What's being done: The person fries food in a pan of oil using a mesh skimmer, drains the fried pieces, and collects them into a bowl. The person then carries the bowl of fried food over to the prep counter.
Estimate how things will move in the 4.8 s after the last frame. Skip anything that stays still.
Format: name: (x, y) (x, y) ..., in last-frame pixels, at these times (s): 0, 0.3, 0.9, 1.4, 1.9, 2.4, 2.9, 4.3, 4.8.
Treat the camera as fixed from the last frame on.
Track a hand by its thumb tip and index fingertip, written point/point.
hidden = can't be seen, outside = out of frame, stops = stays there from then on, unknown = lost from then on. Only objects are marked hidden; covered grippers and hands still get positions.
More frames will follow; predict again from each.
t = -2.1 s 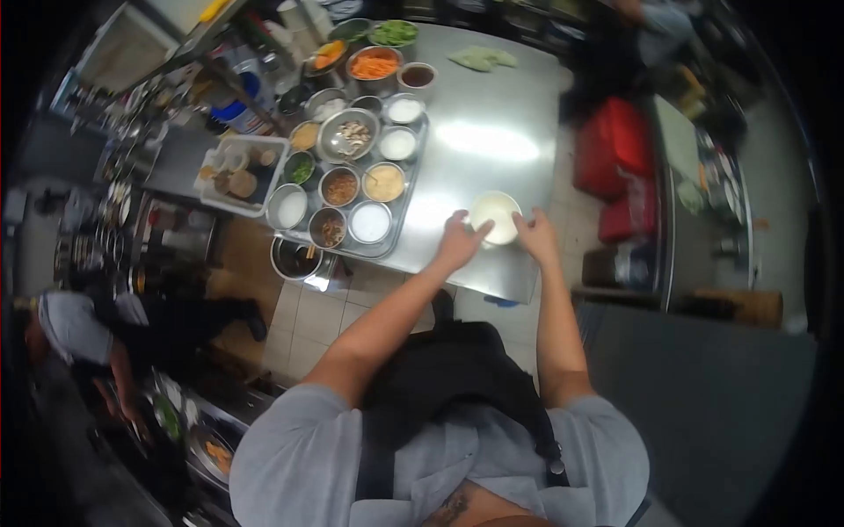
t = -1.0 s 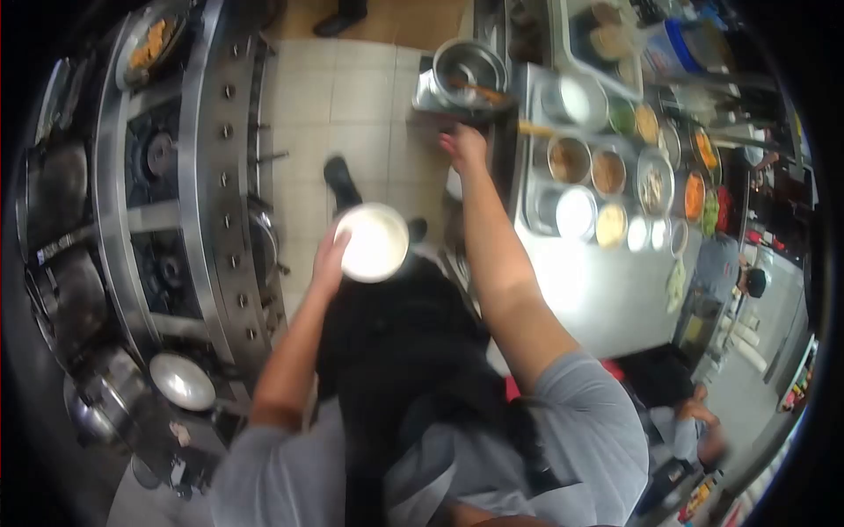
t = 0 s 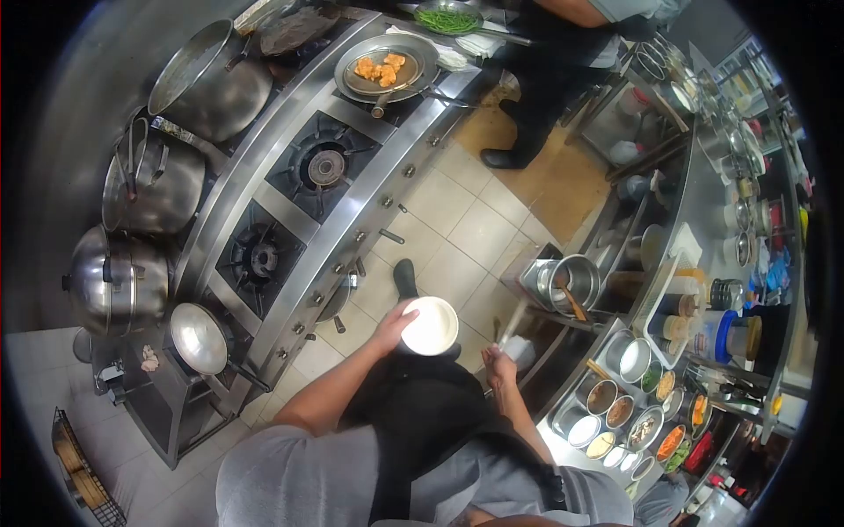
white paper bowl: (429, 325) (383, 260) (355, 181) (348, 165) (329, 93) (330, 86) (320, 107) (335, 86) (329, 84)
metal tongs: (501, 337) (510, 229) (401, 60) (412, 67) (411, 43) (381, 32) (393, 64) (404, 60) (403, 60)
golden fried food piece: hidden hidden (385, 75) (385, 75) (370, 50) (347, 102) (336, 127) hidden hidden
left hand: (416, 313)/(421, 305) (370, 247)/(377, 238) (334, 175)/(345, 170) (322, 165)/(334, 164) (308, 94)/(308, 98) (307, 88)/(318, 90) (297, 110)/(307, 114) (318, 89)/(314, 93) (310, 88)/(309, 93)
right hand: (500, 346)/(495, 347) (495, 309)/(511, 272) (418, 71)/(439, 80) (432, 68)/(449, 76) (441, 46)/(450, 55) (407, 32)/(426, 40) (411, 64)/(427, 73) (425, 61)/(441, 71) (420, 61)/(437, 70)

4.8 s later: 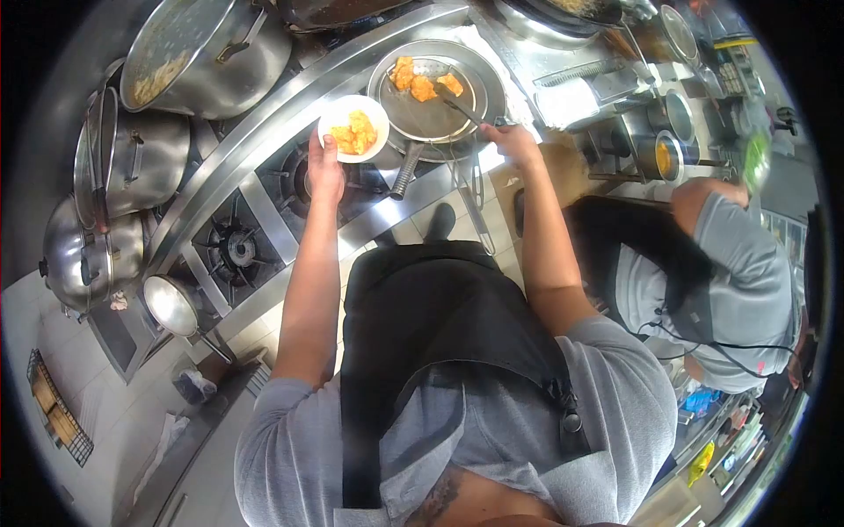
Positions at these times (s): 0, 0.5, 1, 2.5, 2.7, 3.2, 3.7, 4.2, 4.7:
white paper bowl: (353, 129) (347, 143) (354, 148) (354, 139) (355, 141) (378, 119) (350, 147) (345, 150) (362, 125)
metal tongs: (462, 109) (448, 99) (460, 111) (468, 104) (457, 110) (433, 127) (444, 90) (437, 107) (459, 110)
golden fried food piece: (422, 88) (417, 84) (423, 97) (357, 143) (357, 145) hidden hidden hidden hidden
golden fried food piece: (450, 83) (450, 83) (450, 83) (447, 81) (432, 80) (377, 112) (355, 129) (350, 133) (368, 112)
golden fried food piece: hidden hidden hidden (406, 77) (406, 77) (406, 77) (406, 77) (394, 90) (393, 88)
left hand: (326, 138)/(325, 124) (319, 153)/(323, 140) (323, 157)/(330, 144) (321, 149)/(335, 135) (323, 150)/(336, 137) (349, 123)/(358, 117) (318, 158)/(335, 144) (313, 161)/(331, 149) (334, 131)/(344, 124)
right hand: (481, 129)/(494, 139) (472, 120)/(486, 135) (478, 125)/(494, 140) (480, 129)/(494, 136) (476, 131)/(485, 139) (476, 155)/(490, 151) (464, 112)/(481, 119) (470, 128)/(477, 131) (499, 149)/(501, 154)

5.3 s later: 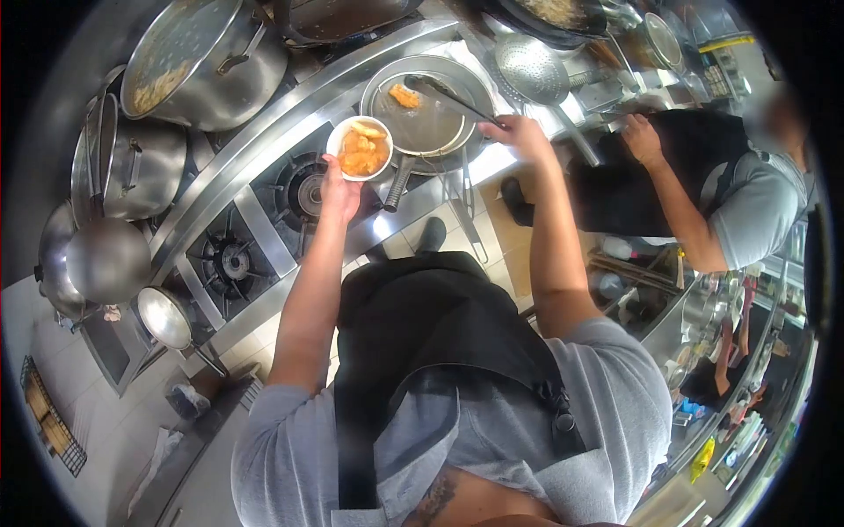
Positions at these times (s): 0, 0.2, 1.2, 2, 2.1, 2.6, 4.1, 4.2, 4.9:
white paper bowl: (360, 149) (353, 154) (381, 130) (343, 207) (358, 244) (441, 404) (439, 498) (449, 496) outside
metal tongs: (454, 100) (446, 106) (475, 145) (452, 140) (478, 177) (457, 430) hidden hidden hidden
golden fried food piece: (405, 96) (405, 96) (380, 120) hidden hidden hidden hidden hidden hidden
left hand: (324, 158)/(348, 143) (318, 170)/(339, 152) (339, 123)/(365, 114) (302, 188)/(334, 175) (303, 205)/(340, 190) (389, 343)/(415, 315) (440, 500)/(441, 488) (448, 498)/(454, 488) (403, 526)/(411, 526)
right hand: (481, 132)/(498, 135) (459, 127)/(477, 127) (476, 193)/(498, 193) (459, 179)/(463, 180) (475, 226)/(480, 226) (442, 437)/(446, 440) (330, 478)/(333, 474) (329, 484)/(331, 480) outside

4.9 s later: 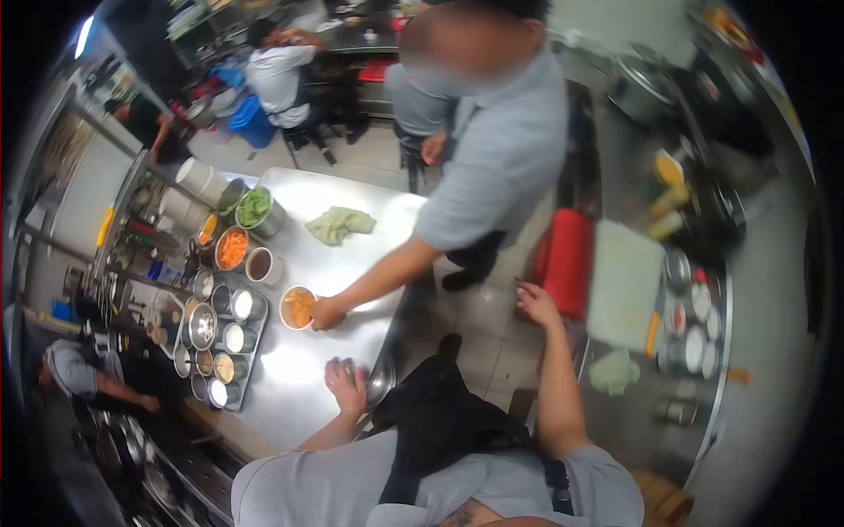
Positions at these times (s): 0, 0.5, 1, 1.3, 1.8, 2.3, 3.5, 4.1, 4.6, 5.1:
left hand: (362, 371)/(351, 361) (448, 249)/(448, 244) (412, 206)/(399, 200) (410, 207)/(398, 200) (391, 200)/(379, 199) (343, 175)/(335, 177) (256, 146)/(260, 151) (215, 174)/(211, 180) (192, 133)/(193, 137) (200, 104)/(199, 109)
right hand: (519, 295)/(520, 290) (508, 239)/(506, 242) (480, 206)/(476, 212) (452, 197)/(448, 204) (452, 191)/(450, 197) (408, 165)/(408, 173) (248, 154)/(252, 159) (258, 151)/(263, 153) (224, 123)/(229, 124) (228, 112)/(229, 113)

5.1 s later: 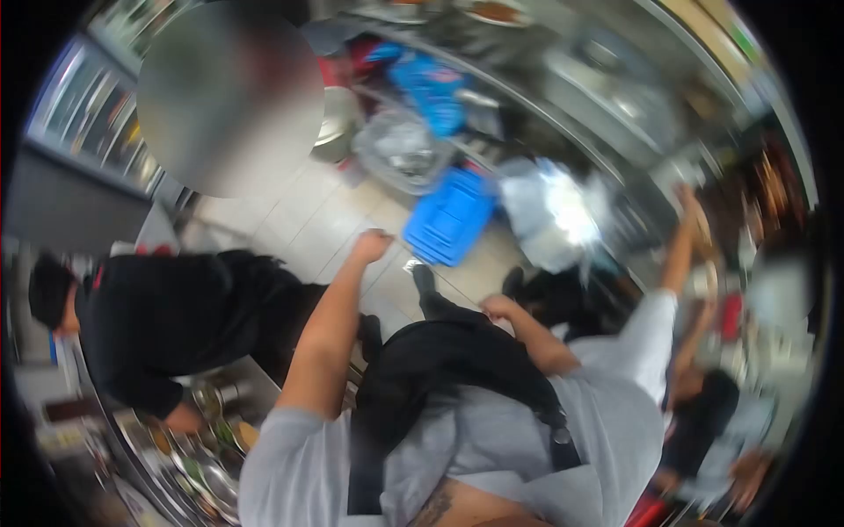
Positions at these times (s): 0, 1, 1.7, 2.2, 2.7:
left hand: (393, 238)/(382, 241) (256, 210)/(258, 219) (160, 183)/(163, 187) (136, 213)/(135, 227) (105, 283)/(107, 286)
right hand: (479, 310)/(482, 315) (244, 127)/(257, 134) (227, 128)/(235, 130) (144, 166)/(149, 167) (136, 230)/(139, 232)

